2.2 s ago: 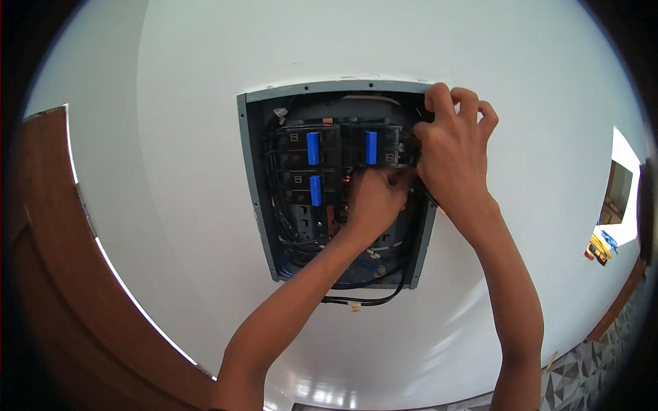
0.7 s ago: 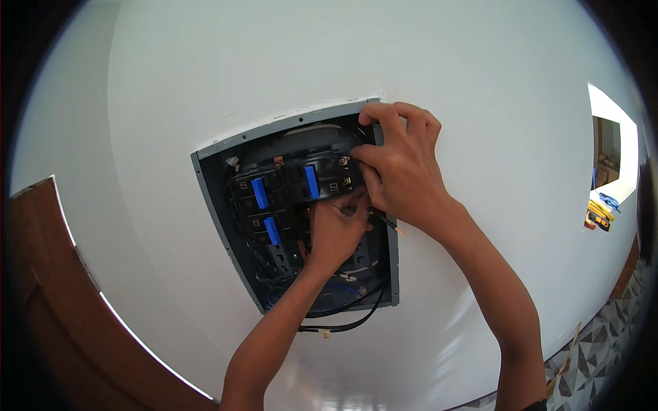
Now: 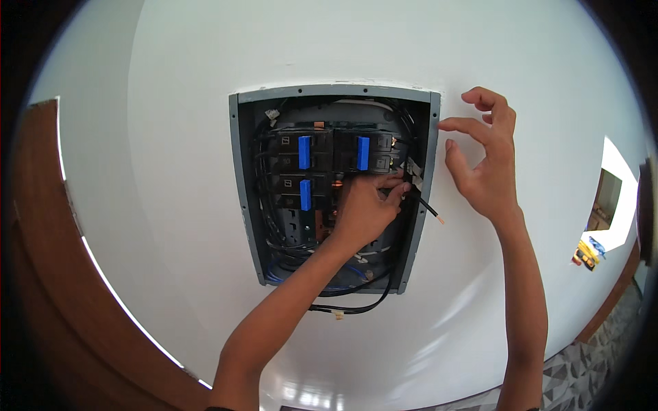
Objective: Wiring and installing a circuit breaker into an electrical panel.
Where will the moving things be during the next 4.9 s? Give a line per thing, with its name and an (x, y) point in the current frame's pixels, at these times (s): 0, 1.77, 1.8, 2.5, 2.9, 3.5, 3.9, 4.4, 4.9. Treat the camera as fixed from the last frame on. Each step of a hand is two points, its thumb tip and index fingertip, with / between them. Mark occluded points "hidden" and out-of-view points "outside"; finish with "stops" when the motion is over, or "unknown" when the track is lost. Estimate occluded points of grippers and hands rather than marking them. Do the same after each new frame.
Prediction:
black wire with stripped copper tip: (425, 204) (425, 204) (425, 204) (410, 189) (410, 192) (410, 193) (413, 196) (425, 207) (425, 207)
curved black wire: (401, 177) (411, 145) (411, 145) (408, 141) (409, 143) (403, 134) (403, 130) (407, 145) (404, 139)
left hand: (400, 189)/(402, 175) (391, 208)/(408, 174) (391, 203)/(411, 174) (403, 141)/(404, 128) (395, 140)/(399, 135) (397, 128)/(387, 121) (394, 132)/(393, 119) (376, 187)/(394, 173) (405, 159)/(401, 156)
right hand: (455, 150)/(447, 129) (466, 170)/(481, 153) (472, 177)/(488, 164) (419, 181)/(450, 151) (421, 180)/(453, 151) (414, 175)/(446, 153) (413, 175)/(454, 157) (477, 181)/(481, 175) (412, 143)/(407, 125)

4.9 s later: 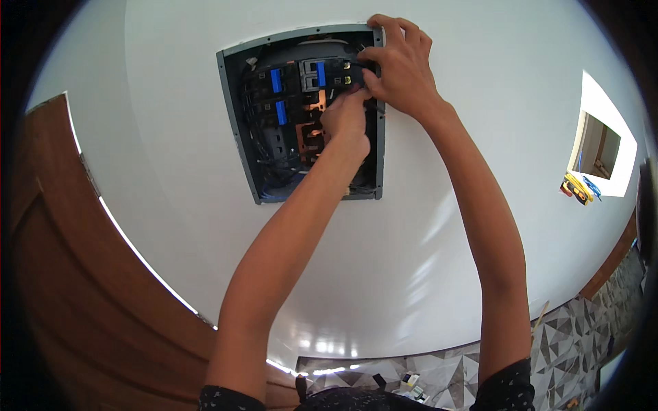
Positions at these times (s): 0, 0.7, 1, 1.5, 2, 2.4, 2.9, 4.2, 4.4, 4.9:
black and orange screwdriver: hidden (318, 366) (363, 361) (432, 343) (486, 320) (469, 312) (481, 307) (477, 316) (470, 317) (464, 317)
curved black wire: (363, 68) (359, 68) (357, 69) (353, 69) (370, 89) (374, 86) (360, 82) (364, 63) (359, 65) (362, 54)
left hand: (369, 86)/(367, 85) (215, 329)/(241, 305) (304, 349)/(306, 345) (308, 172)/(314, 141) (361, 104)/(366, 101) (376, 89)/(382, 95) (359, 92)/(363, 111) (350, 52)/(367, 55) (350, 65)/(350, 66) (364, 55)/(358, 51)
right hand: (371, 71)/(365, 57) (421, 339)/(420, 331) (320, 394)/(321, 373) (334, 377)/(327, 368) (497, 332)/(489, 318) (484, 326)/(476, 313) (479, 327)/(473, 311) (478, 340)/(473, 321) (473, 340)/(468, 322) (470, 340)/(464, 327)

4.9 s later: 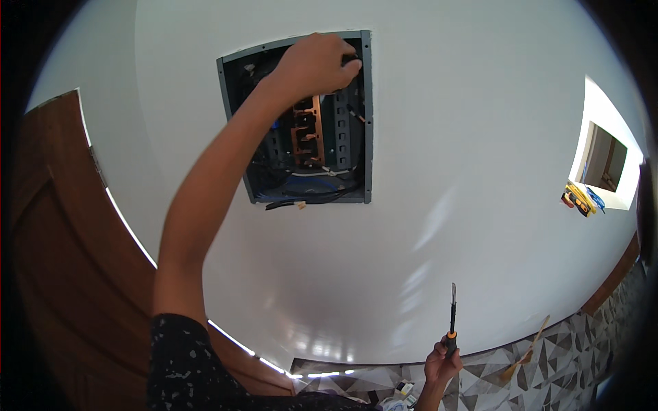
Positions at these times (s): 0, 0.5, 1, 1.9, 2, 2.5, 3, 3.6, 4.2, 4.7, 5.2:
black and orange screwdriver: (452, 326) (448, 318) (450, 322) (451, 325) (452, 326) (448, 327) (441, 330) (434, 332) (429, 332) (449, 320) (507, 224)
black wire with stripped copper tip: (357, 115) (357, 115) (357, 115) (372, 112) (371, 111) (364, 115) (376, 108) (383, 95) (391, 96) (388, 97) (383, 105)
curved black wire: (353, 62) (358, 76) (358, 76) (361, 77) (360, 77) (358, 76) (362, 76) (366, 71) (372, 71) (369, 73) (364, 75)
left hand: (352, 63)/(348, 59) (343, 99)/(342, 98) (362, 122)/(358, 94) (391, 92)/(359, 69) (389, 90)/(360, 70) (365, 126)/(364, 91) (373, 81)/(372, 82) (373, 71)/(371, 81) (378, 71)/(379, 78) (375, 73)/(376, 78) (373, 76)/(374, 81)
right hand: (459, 350)/(454, 336) (454, 342)/(448, 326) (457, 345)/(451, 328) (458, 348)/(453, 334) (458, 349)/(453, 335) (457, 350)/(452, 337) (451, 353)/(447, 341) (445, 354)/(442, 344) (439, 355)/(437, 345) (462, 347)/(460, 335) (532, 268)/(528, 254)

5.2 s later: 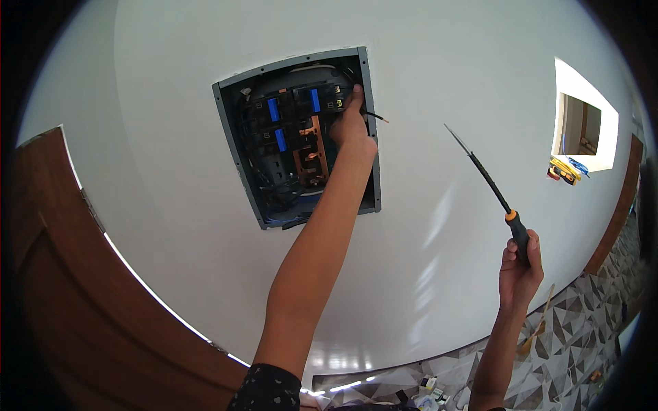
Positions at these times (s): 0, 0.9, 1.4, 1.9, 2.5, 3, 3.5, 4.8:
black and orange screwdriver: (506, 207) (487, 243) (469, 250) (474, 255) (489, 234) (493, 234) (484, 239) (482, 249)
black wire with stripped copper tip: (374, 115) (385, 119) (385, 119) (385, 119) (385, 119) (385, 119) (379, 117) (410, 93)
curved black wire: (351, 88) (346, 83) (348, 90) (350, 90) (362, 88) (358, 93) (344, 93) (362, 81)
left hand: (359, 89)/(360, 93) (350, 71)/(345, 80) (355, 82)/(344, 89) (352, 87)/(344, 87) (348, 111)/(350, 106) (359, 106)/(353, 112) (357, 93)/(359, 96) (370, 75)/(371, 81)
right hand: (535, 240)/(529, 229) (512, 263)/(508, 256) (498, 268)/(493, 260) (502, 270)/(498, 263) (516, 255)/(511, 246) (519, 255)/(514, 246) (512, 259)/(507, 249) (506, 267)/(502, 260)

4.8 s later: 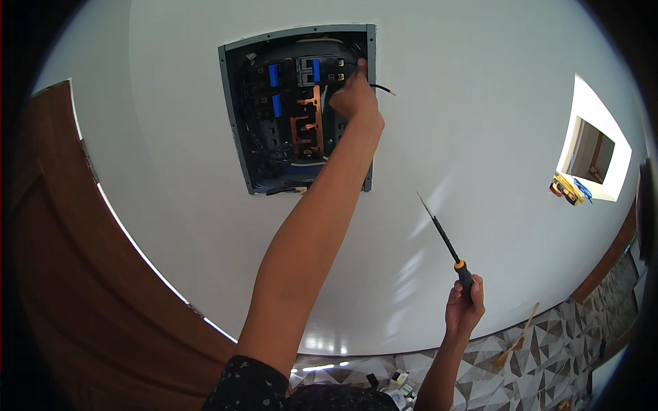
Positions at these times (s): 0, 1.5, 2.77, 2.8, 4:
black and orange screwdriver: (456, 259) (418, 75) (354, 49) (355, 50) (323, 40)
left hand: (363, 60)/(365, 66) (360, 63)/(360, 74) (357, 61)/(359, 74) (357, 61)/(359, 74) (351, 64)/(343, 80)
right hand: (477, 284)/(475, 276) (460, 103)/(477, 78) (404, 67)/(370, 41) (405, 68)/(369, 41) (311, 54)/(298, 11)

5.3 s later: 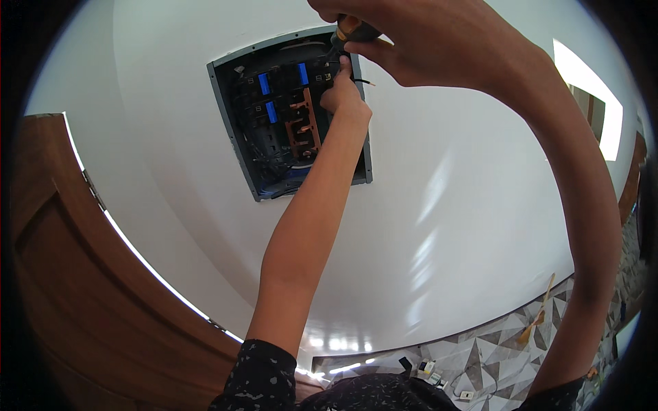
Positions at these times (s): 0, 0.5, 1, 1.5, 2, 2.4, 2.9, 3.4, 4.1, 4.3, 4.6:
black and orange screwdriver: (342, 35) (349, 35) (352, 35) (359, 33) (349, 38) (354, 36) (335, 44) (340, 38) (373, 31) (384, 27) (375, 38)
left hand: (343, 58)/(348, 72) (343, 58)/(351, 72) (343, 57)/(350, 70) (343, 57)/(348, 70) (344, 58)/(348, 75) (342, 57)/(346, 73) (346, 63)/(340, 84) (345, 60)/(340, 80) (345, 59)/(350, 75) (337, 56)/(342, 74) (342, 62)/(346, 78)
right hand: (365, 35)/(352, 15) (374, 35)/(366, 20) (377, 32)/(379, 21) (380, 30)/(390, 18) (372, 30)/(377, 24) (373, 33)/(380, 21) (338, 54)/(329, 29) (341, 37)/(353, 23) (408, 28)/(412, 22) (425, 18)/(427, 21) (405, 30)/(418, 36)

